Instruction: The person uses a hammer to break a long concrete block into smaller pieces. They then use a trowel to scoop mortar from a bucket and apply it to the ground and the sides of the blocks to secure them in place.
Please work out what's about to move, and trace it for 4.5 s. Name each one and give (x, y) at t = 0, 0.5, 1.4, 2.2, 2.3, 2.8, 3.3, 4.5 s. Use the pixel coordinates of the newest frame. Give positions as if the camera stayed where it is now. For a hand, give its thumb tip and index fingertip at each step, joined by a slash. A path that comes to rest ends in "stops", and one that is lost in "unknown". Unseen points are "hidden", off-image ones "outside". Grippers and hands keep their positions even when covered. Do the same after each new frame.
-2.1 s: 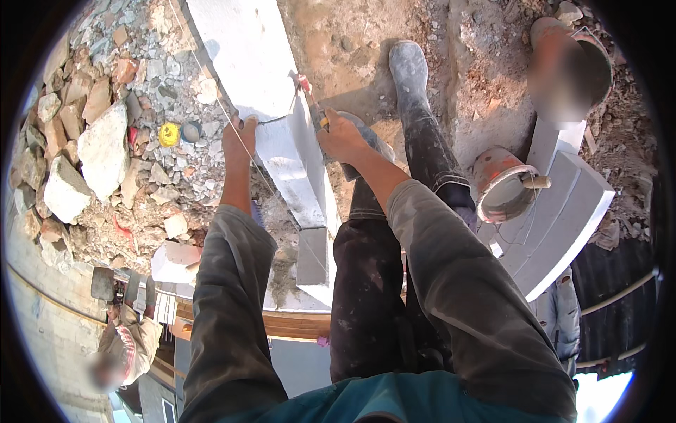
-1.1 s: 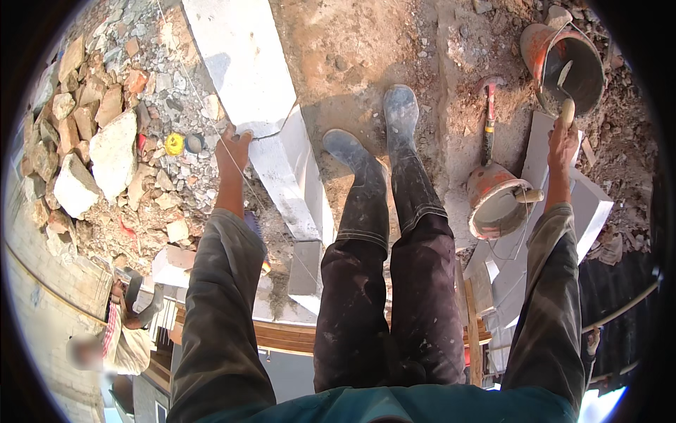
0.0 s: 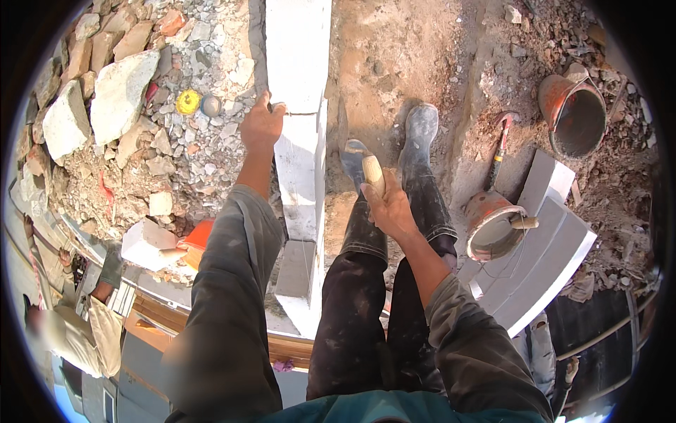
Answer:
trowel with pale wooden handle: (367, 161) (329, 125) (468, 153) (465, 9) (459, 8) (457, 21) stops
left hand: (281, 105)/(265, 89) (281, 170)/(265, 159) (278, 255)/(264, 237) outside outside outside outside outside
right hand: (362, 190)/(368, 178) (367, 175)/(368, 139) (468, 177)/(477, 170) (475, 44)/(486, 39) (470, 39)/(480, 34) unknown

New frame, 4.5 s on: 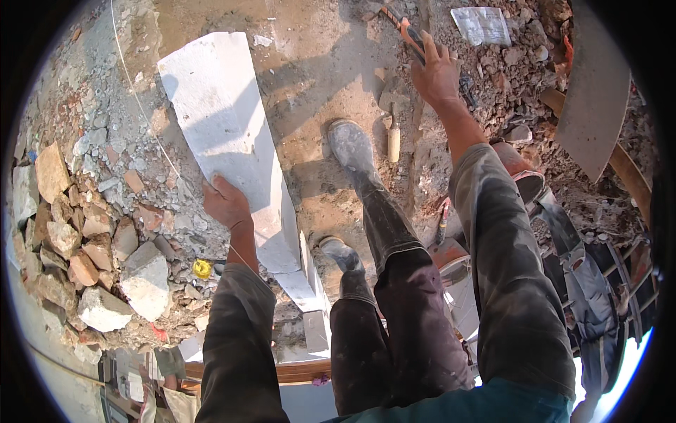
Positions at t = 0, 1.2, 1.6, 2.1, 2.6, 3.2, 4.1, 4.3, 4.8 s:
trowel with pale wooden handle: (393, 125) (504, 191) (499, 182) (509, 221) (545, 333) (374, 400) (294, 62) (313, 104) (289, 85)
worn orange mortar bucket: (520, 174) (520, 174) (506, 184) (517, 232) (561, 380) outside (225, 352) (238, 348) (248, 344)
hatchet with orange and black handle: (407, 32) (425, 44) stops
left hand: (214, 177)/(213, 177) (388, 296)/(383, 276) (477, 185)/(461, 167) (462, 238)/(465, 221) (492, 392)/(520, 382) (336, 409)/(341, 405) (251, 372)/(246, 361) (267, 369)/(261, 358) (277, 366)/(272, 356)
right hand: (412, 65)/(420, 45) (502, 220)/(509, 205) (497, 214)/(499, 195) (496, 260)/(510, 242) (519, 356)/(544, 342) (412, 407)/(399, 388) (291, 118)/(302, 91) (316, 140)/(318, 121) (304, 98)/(305, 84)

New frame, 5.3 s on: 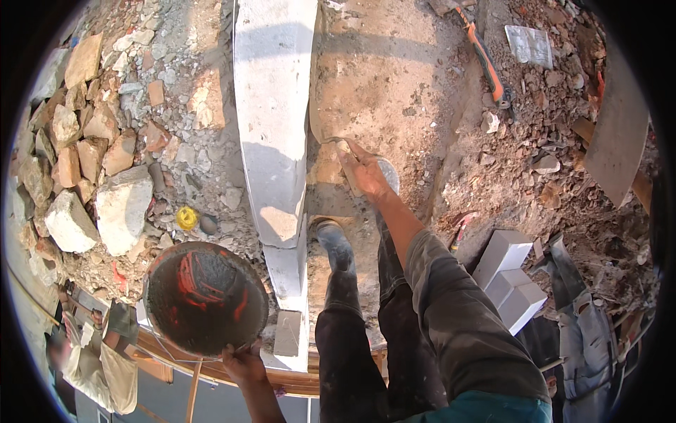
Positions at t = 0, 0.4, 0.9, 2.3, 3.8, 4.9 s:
trowel with pale wooden handle: (330, 137) (324, 138) (326, 135) (355, 120) (355, 223) (344, 173)
worn orange mortar bucket: (205, 299) (202, 301) (209, 301) (240, 325) (234, 339) (246, 335)
left hand: (226, 344)/(223, 330) (224, 342)/(222, 328) (227, 339)/(225, 327) (259, 354)/(250, 345) (248, 366)/(241, 357) (262, 358)/(259, 350)
right hand: (341, 148)/(349, 133) (333, 154)/(343, 139) (335, 161)/(348, 145) (369, 159)/(363, 135) (358, 242)/(370, 222) (360, 206)/(352, 185)

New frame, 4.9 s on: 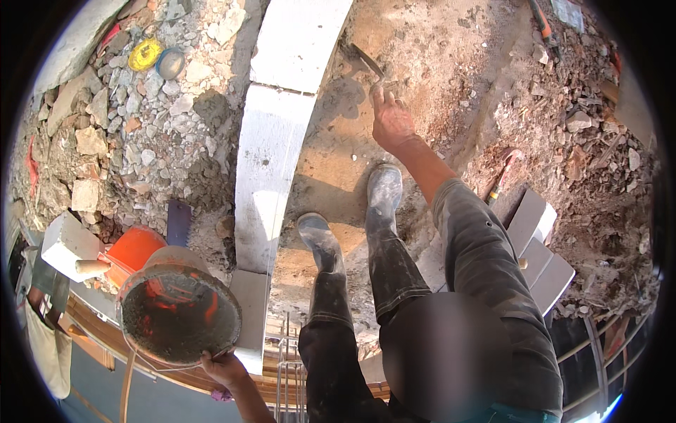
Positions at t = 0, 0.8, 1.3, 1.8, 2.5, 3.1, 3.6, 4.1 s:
trowel with pale wooden handle: (374, 69) (376, 85) (370, 87) (343, 142) (307, 204) (270, 269) (235, 398) outside
worn orange mortar bucket: (180, 310) (175, 296) (176, 292) (174, 295) (172, 290) (168, 412) outside outside
left hand: (202, 351)/(198, 338) (195, 345)/(193, 329) (192, 342)/(192, 327) (197, 343)/(195, 329) (196, 349)/(190, 328) (211, 321)/(214, 305) (191, 354)/(195, 348) (224, 390)/(219, 377)
right hand: (385, 118)/(379, 88) (366, 131)/(375, 108) (371, 139)/(374, 115) (349, 183)/(351, 159) (294, 215)/(302, 201) (280, 311)/(298, 291) (276, 386)/(270, 369) (308, 404)/(299, 385)

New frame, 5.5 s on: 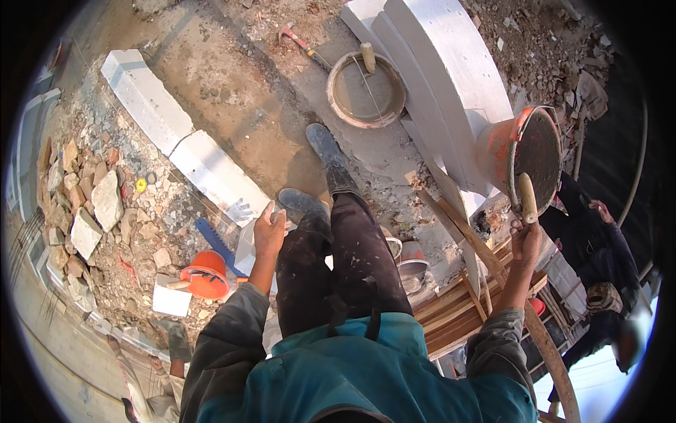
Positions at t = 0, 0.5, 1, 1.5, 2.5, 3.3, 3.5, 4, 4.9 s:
trowel with pale wooden handle: (527, 190) (524, 159) stops
mortar-coated trowel with brown handle: (368, 61) (368, 61) (395, 100) (398, 109) (209, 134) (180, 143) (187, 142) (192, 147) (227, 172)
left hand: (283, 213)/(272, 202) (297, 226)/(288, 219) (298, 243)/(291, 239) (303, 225)/(295, 217) (305, 236)/(284, 227) (299, 237)/(280, 230) (300, 238)/(281, 230) (300, 240)/(280, 231) (293, 249)/(277, 235)
right hand: (536, 214)/(527, 207) (407, 79)/(410, 69) (397, 101)/(399, 93) (414, 128)/(420, 129) (232, 145)/(232, 133) (207, 140)/(198, 128) (200, 133)/(197, 120) (208, 145)/(207, 134) (228, 166)/(234, 171)

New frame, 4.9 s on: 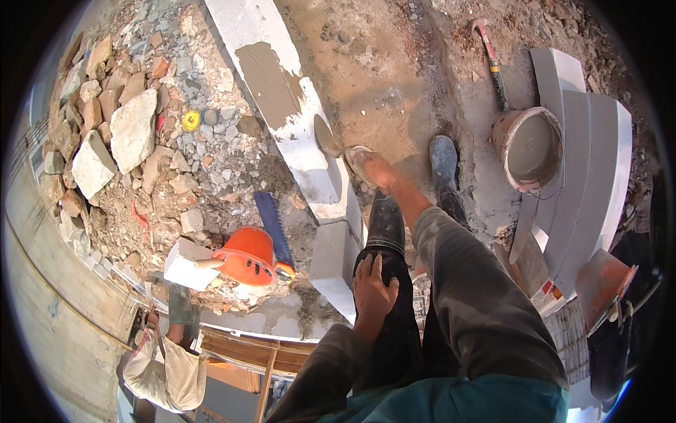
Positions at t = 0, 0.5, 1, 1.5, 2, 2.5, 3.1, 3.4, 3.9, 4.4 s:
mortar-coated trowel with brown handle: (336, 146) (332, 121) (329, 95) (329, 108) (537, 185) (544, 171) (517, 203) (380, 216) (349, 213) (352, 213)
left hand: (393, 280)/(378, 256) (394, 278)/(379, 253) (395, 280)/(382, 254) (399, 279)/(385, 254) (409, 277)/(393, 255) (378, 299)/(359, 286) (342, 275)/(310, 273) (348, 274)/(315, 272) (355, 270)/(320, 272) (356, 271)/(320, 270)
right hand: (351, 145)/(349, 150) (347, 127)/(345, 125) (342, 111)/(343, 104) (342, 124)/(341, 119) (533, 227)/(537, 217) (546, 189)/(553, 187) (520, 240)/(520, 233) (414, 243)/(411, 225) (392, 232)/(382, 214) (394, 235)/(382, 216)

